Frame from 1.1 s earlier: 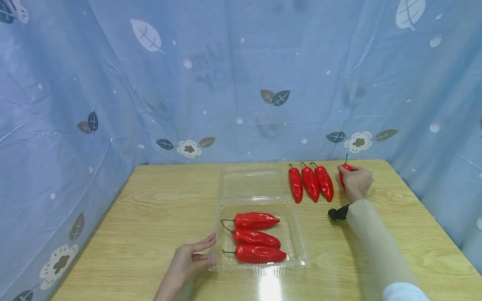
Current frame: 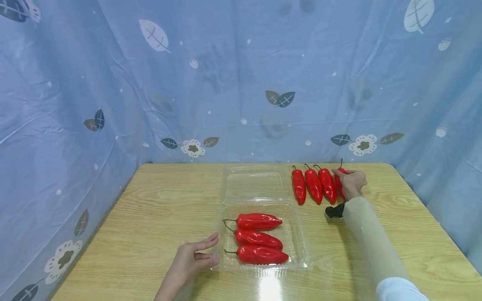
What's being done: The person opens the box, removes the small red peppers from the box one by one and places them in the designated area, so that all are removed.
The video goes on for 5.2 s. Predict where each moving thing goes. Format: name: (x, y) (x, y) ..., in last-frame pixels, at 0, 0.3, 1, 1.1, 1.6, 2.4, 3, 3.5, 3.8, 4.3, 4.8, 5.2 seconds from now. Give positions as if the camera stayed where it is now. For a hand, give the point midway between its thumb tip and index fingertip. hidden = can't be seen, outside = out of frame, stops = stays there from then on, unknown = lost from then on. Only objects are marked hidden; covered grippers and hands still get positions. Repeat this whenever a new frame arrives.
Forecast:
red pepper: (261, 255) (261, 255) (261, 255) (261, 255) (261, 255) (259, 253) (258, 254) (258, 255) (259, 254) (260, 252) (262, 234) (288, 219)
right hand: (343, 171) (341, 171) (347, 155) (340, 155) (292, 191) (246, 253) (243, 257) (241, 261) (242, 261) (247, 259) (248, 233) (274, 206)

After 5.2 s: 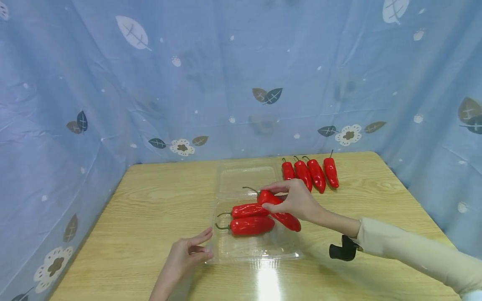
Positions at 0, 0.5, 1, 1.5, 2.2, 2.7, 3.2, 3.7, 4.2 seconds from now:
red pepper: (279, 211) (311, 210) (305, 219) (302, 223) (300, 223) (295, 227) stops
right hand: (265, 199) (305, 189) (304, 199) (298, 204) (296, 205) (299, 196) (279, 197) (248, 227) (235, 231)

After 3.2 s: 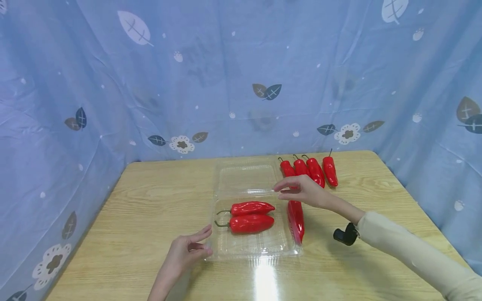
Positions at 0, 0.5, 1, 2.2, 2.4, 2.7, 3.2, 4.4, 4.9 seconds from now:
red pepper: (251, 224) (251, 224) (251, 224) (254, 227) (257, 228) (259, 229) (253, 216) (327, 224) (321, 220)
right hand: (278, 195) (248, 225) (235, 229) (237, 240) (241, 242) (243, 243) (238, 218) (321, 202) (316, 205)

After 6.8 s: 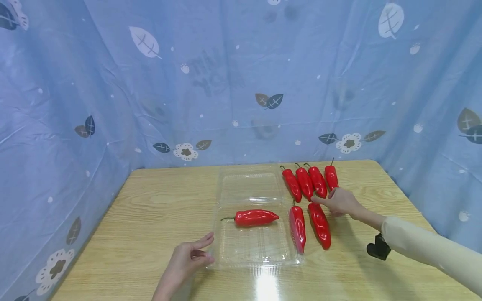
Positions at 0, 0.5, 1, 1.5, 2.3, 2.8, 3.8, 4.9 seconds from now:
red pepper: (255, 217) (255, 217) (255, 217) (255, 217) (255, 217) (257, 220) (265, 229) (262, 217)
right hand: (324, 205) (299, 184) (262, 193) (240, 200) (235, 205) (238, 214) (251, 239) (247, 214)

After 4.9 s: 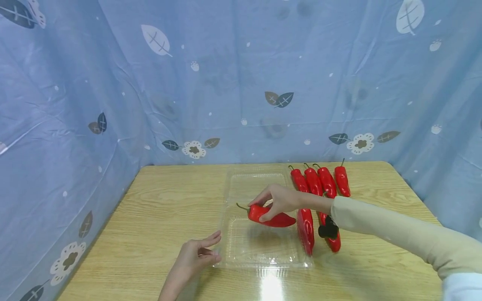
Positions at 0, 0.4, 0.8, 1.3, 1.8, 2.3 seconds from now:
red pepper: (270, 217) (279, 210) (306, 214) (344, 221) (355, 226) hidden
right hand: (255, 214) (269, 196) (299, 195) (340, 201) (350, 209) unknown

